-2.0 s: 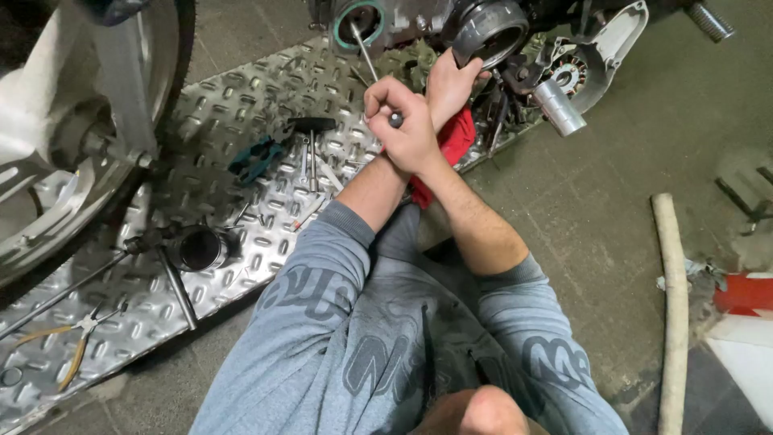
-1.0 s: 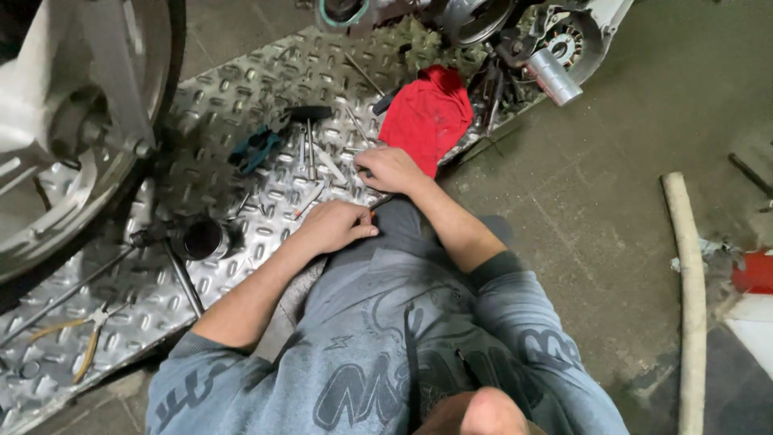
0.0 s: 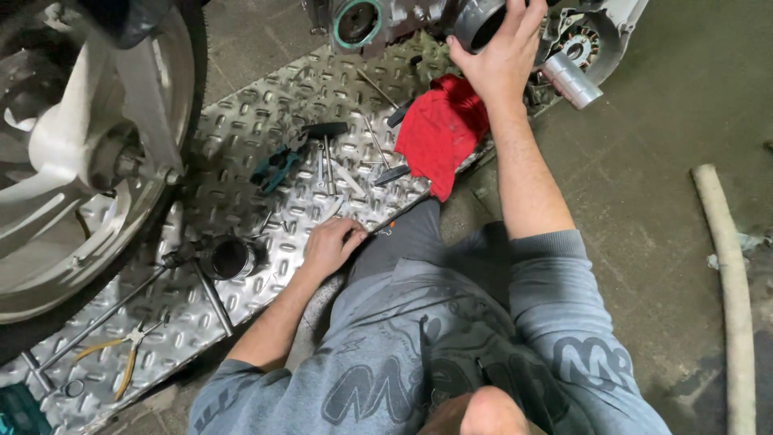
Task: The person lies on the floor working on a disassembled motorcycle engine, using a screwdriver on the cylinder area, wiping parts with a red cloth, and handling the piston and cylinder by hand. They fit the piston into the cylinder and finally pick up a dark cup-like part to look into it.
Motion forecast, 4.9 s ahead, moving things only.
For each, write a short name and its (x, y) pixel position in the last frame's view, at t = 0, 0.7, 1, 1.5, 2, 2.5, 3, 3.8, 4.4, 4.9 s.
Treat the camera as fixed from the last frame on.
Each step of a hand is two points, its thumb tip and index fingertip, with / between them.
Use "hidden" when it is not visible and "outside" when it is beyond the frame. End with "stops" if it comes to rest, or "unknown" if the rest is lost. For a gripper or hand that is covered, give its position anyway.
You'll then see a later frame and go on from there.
cup-like metal flywheel rotor: (483, 22) (489, 11) (498, 9) (497, 9) (496, 8) (493, 9) (493, 11) stops
right hand: (462, 49)/outside (455, 26)/outside (464, 17)/outside outside (472, 3)/outside (462, 17)/outside (462, 17)/outside (462, 18)/outside (459, 25)/outside (457, 30)/outside

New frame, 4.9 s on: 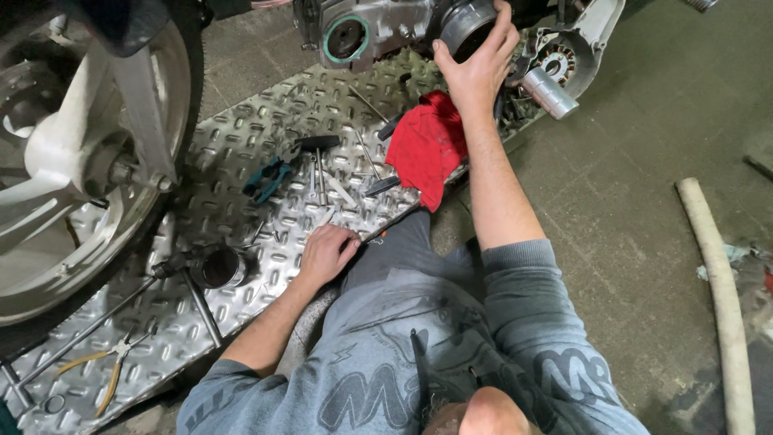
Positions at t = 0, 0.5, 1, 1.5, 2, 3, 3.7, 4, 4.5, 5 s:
left hand: (357, 243)/(352, 239) (358, 243)/(352, 239) (356, 242)/(352, 239) (356, 243)/(351, 240) (326, 123)/(319, 114) outside outside outside outside outside
right hand: (439, 46)/(502, 2) (439, 51)/(498, 1) (438, 49)/(499, 1) (444, 34)/(508, 3) (442, 35)/(506, 3) (439, 34)/(505, 1) (431, 49)/outside (431, 48)/outside (436, 34)/outside (434, 37)/outside

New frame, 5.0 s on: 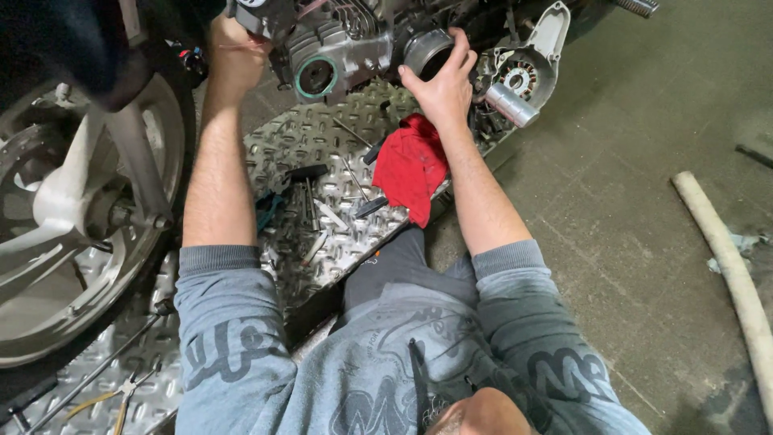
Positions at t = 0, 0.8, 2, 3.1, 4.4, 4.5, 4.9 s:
cup-like metal flywheel rotor: (430, 54) (428, 56) (421, 63) (426, 60) (434, 69) stops
left hand: (276, 33)/(272, 14) (278, 24)/(267, 4) (273, 33)/(267, 17) (266, 29)/(278, 20) (238, 38)/(244, 36) (250, 32)/(258, 32) (234, 41)/(240, 42)
right hand: (403, 71)/(456, 30) (402, 75)/(454, 29) (400, 86)/(442, 33) (402, 86)/(447, 32) (402, 92)/(460, 44) stops

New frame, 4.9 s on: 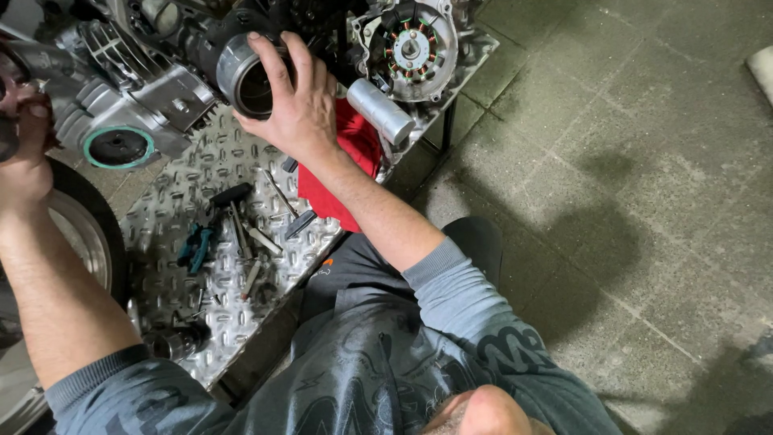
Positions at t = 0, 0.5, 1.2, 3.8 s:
left hand: (36, 121)/(46, 117) (36, 121)/(43, 113) (43, 105)/(43, 96) (72, 134)/(91, 138)

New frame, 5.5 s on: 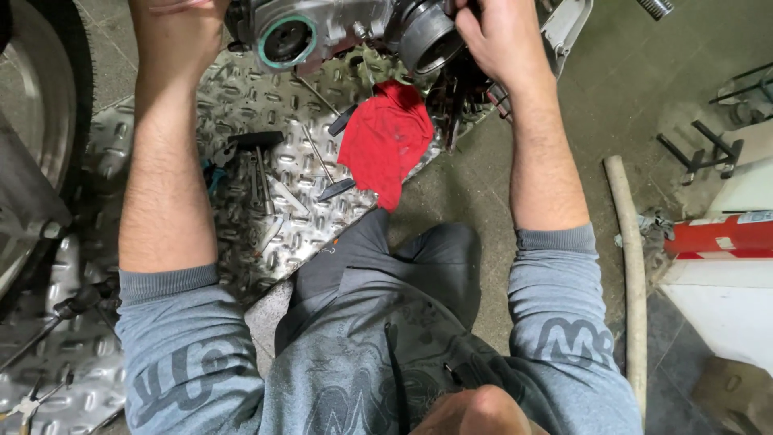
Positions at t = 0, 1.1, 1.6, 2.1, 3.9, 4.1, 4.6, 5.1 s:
red cloth: (385, 141) (385, 141) (385, 141) (385, 141) (383, 138) (387, 135) (430, 112) (430, 98)

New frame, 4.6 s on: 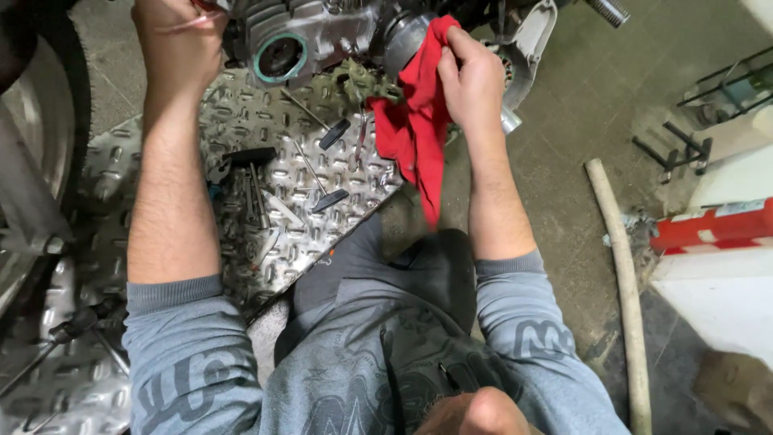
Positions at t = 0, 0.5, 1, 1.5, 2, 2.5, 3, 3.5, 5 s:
red cloth: (417, 115) (415, 102) (413, 99) (411, 94) (409, 96) (412, 91) (414, 89) (401, 107) (402, 121)
left hand: (209, 1)/(213, 15) outside outside/(202, 9) outside/(195, 11) outside/(204, 7) outside/(201, 9) outside/(201, 17) outside/(200, 3) outside
right hand: (448, 43)/(453, 20) (446, 24)/(442, 12) (442, 29)/(433, 12) (441, 28)/(431, 8) (434, 13)/outside (443, 17)/outside (438, 16)/outside (405, 36)/(396, 19) (364, 168)/(361, 145)

